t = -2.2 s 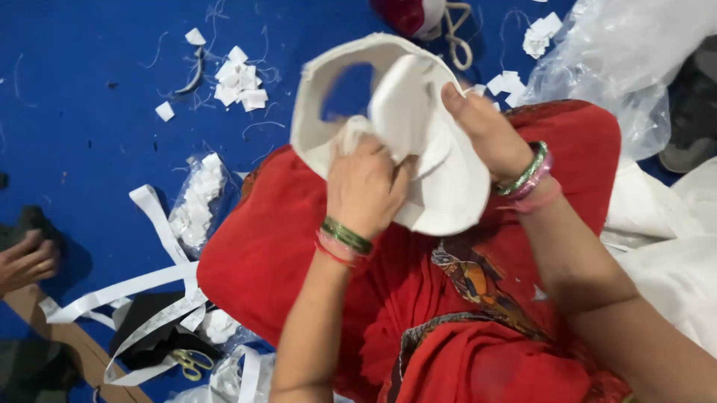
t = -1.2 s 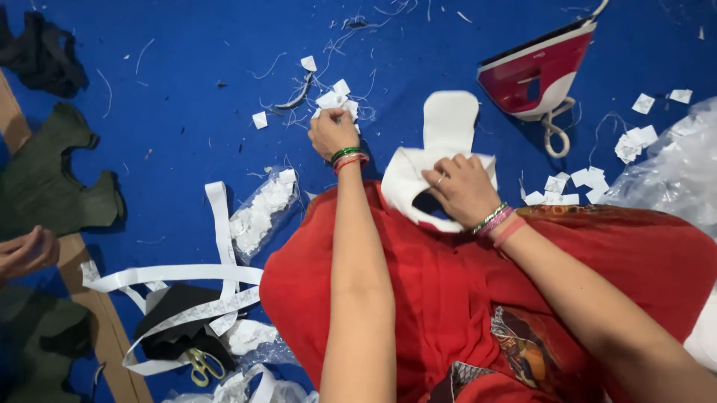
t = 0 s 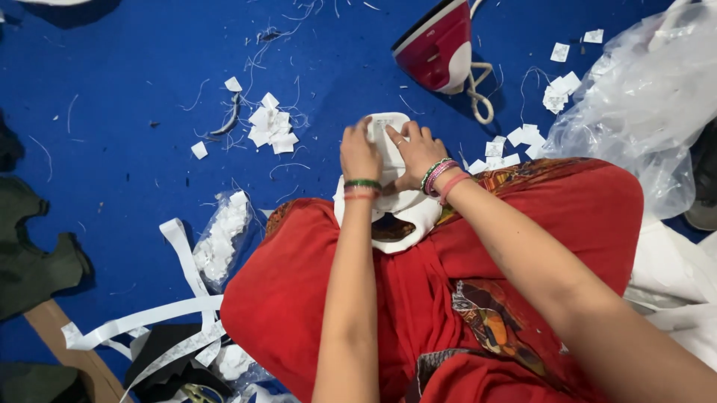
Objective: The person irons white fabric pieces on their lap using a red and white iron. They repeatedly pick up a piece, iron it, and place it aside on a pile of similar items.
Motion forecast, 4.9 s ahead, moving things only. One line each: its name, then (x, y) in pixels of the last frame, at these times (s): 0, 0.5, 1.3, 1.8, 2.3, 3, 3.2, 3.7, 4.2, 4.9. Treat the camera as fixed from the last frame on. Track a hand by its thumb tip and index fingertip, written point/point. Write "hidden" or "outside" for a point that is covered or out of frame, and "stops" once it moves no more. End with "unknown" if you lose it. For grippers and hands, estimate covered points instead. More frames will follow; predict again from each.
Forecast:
red and white iron: (437, 50) (437, 50) (418, 91) (419, 91) (426, 99) (405, 99) (413, 107) (377, 46) (431, 68) (460, 46)
white fabric shoe upper: (388, 188) (388, 187) (387, 188) (390, 183) (393, 186) (392, 183) (393, 183) (390, 192) (401, 201) hidden
small white label: (381, 125) (382, 119) hidden hidden hidden hidden hidden (400, 129) (400, 129) hidden
left hand: (371, 137)/(373, 115) (371, 154)/(376, 126) (382, 154)/(382, 131) (424, 201)/(410, 165) (427, 203)/(416, 166) (423, 200)/(413, 165) (423, 200)/(413, 164) (421, 189)/(390, 135) (416, 189)/(396, 158) outside
right hand: (393, 192)/(389, 125) (424, 129)/(440, 103) (389, 131)/(402, 103) (384, 117)/(411, 88) (394, 132)/(412, 103) (370, 119)/(392, 92) (379, 129)/(399, 100) (369, 74)/(401, 48) (425, 77)/(450, 63) (529, 156)/(539, 143)

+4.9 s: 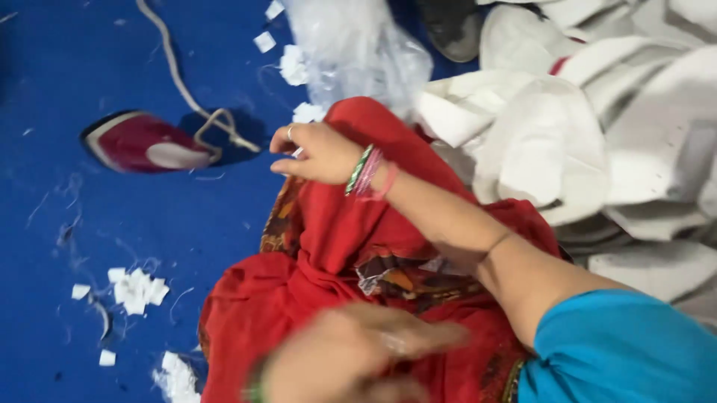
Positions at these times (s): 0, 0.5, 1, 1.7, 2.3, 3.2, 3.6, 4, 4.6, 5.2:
white fabric shoe upper: (462, 106) (483, 96) outside (158, 225) (224, 260) (206, 275) (207, 274) (208, 275) (223, 268) (234, 250)
small white label: hidden hidden hidden hidden hidden (239, 310) (235, 295) (230, 280) (202, 260) (222, 195)
right hand: (275, 162)/(278, 143) (469, 127)/(474, 104) outside (256, 157)/(234, 169) (287, 244)/(273, 240) (260, 250)/(244, 246) (261, 250)/(248, 251) (259, 253)/(247, 250) (267, 262)/(256, 257) (268, 221)/(240, 186)

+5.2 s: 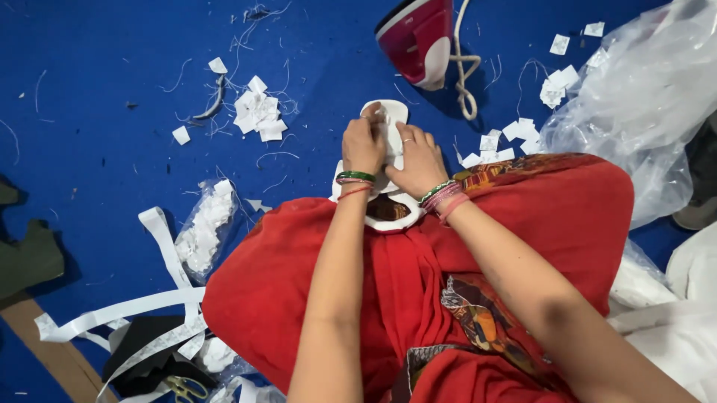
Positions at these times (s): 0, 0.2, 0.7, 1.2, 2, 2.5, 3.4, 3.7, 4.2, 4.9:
red and white iron: (418, 43) (418, 43) (418, 43) (418, 43) (424, 82) (412, 94) (398, 89) (401, 100) (366, 18) (441, 39)
left hand: (379, 129)/(382, 106) (373, 123)/(373, 101) (371, 128)/(373, 111) (372, 138)/(379, 108) (380, 133)/(382, 109) (416, 183)/(394, 147) (418, 184)/(396, 148) (415, 183)/(395, 147) (410, 179)/(395, 144) outside
right hand: (390, 168)/(400, 122) (389, 166)/(388, 123) (389, 162)/(387, 116) (398, 132)/(411, 105) (385, 110)/(404, 90) (374, 119)/(400, 99) (366, 120)/(393, 99) (374, 117)/(400, 95) (358, 44)/(388, 13) (433, 89)/(455, 68)

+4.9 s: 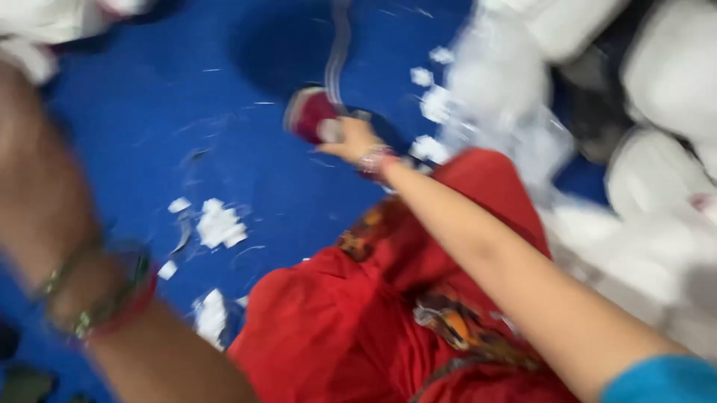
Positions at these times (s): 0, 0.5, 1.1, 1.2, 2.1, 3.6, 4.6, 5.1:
red and white iron: (315, 116) (342, 120) stops
white fabric shoe upper: hidden (704, 273) outside (610, 122) (334, 221) (342, 223) (343, 226) (347, 231)
small white label: hidden hidden hidden hidden hidden hidden (424, 159) (332, 194)
left hand: (51, 117)/(36, 84) (298, 253)/(298, 235) (354, 235)/(353, 216) (377, 231)/(365, 199) (342, 238)/(327, 232) (360, 212)/(346, 203) (359, 212)/(348, 207) (361, 219)/(352, 208)
right hand: (324, 151)/(336, 129) (600, 187)/(635, 175) outside (667, 114)/(670, 93) (365, 188)/(354, 173) (431, 157)/(427, 148) (426, 157)/(425, 150) (333, 193)/(332, 192)

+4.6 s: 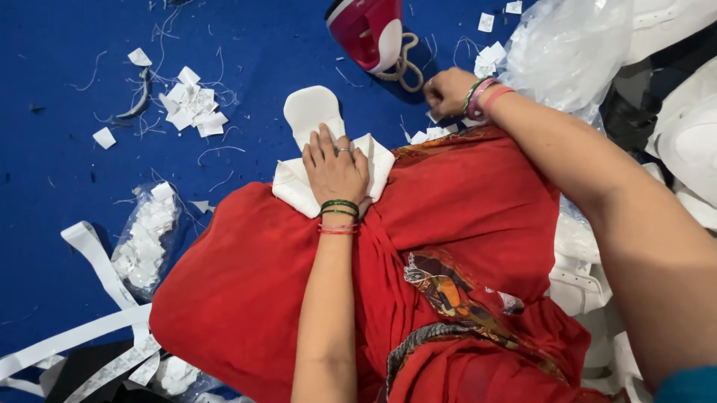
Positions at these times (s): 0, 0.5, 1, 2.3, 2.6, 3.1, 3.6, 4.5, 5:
red and white iron: (367, 31) (367, 31) (367, 31) (349, 84) (354, 59) (350, 81) (342, 65) (331, 20) (370, 53)
white fabric shoe upper: (329, 159) (331, 166) (329, 175) (332, 173) (338, 171) (339, 168) (345, 167) (350, 169) (328, 168)
small white label: (432, 115) (325, 118) (314, 112) hidden (334, 112) (334, 112) (334, 112) (334, 112) hidden
left hand: (355, 149)/(342, 138) (353, 158)/(343, 141) (334, 141)/(312, 120) (349, 147)/(309, 124) (355, 153)/(321, 137) (387, 168)/(347, 137) (382, 177)/(350, 137) (387, 149)/(335, 115) (320, 134)/(283, 124)
right hand: (436, 114)/(438, 105) (330, 116)/(327, 114) (321, 113)/(323, 108) (318, 114)/(339, 92) (317, 89)/(341, 61) (315, 110)/(338, 82) (312, 95)/(333, 66) (319, 34)/(347, 2) (374, 70)/(394, 55)

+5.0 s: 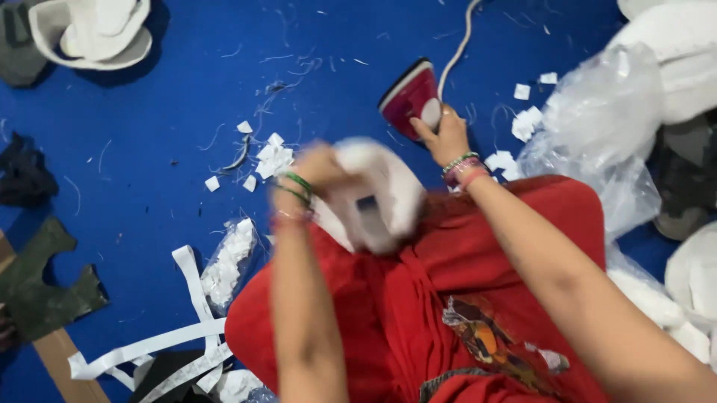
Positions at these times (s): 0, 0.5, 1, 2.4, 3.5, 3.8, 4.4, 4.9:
red and white iron: (412, 101) (434, 75) (430, 101) stops
white fabric shoe upper: hidden (696, 326) (634, 309) (417, 217) (394, 196) (399, 206) stops
small white label: hidden hidden hidden hidden hidden (437, 173) (396, 155) (392, 155)
right hand: (413, 115)/(432, 102) (480, 129)/(508, 103) (694, 271)/outside (443, 195)/(445, 167) (497, 153)/(496, 146) (440, 168)/(438, 164) (398, 152)/(400, 151) (420, 154)/(430, 148)

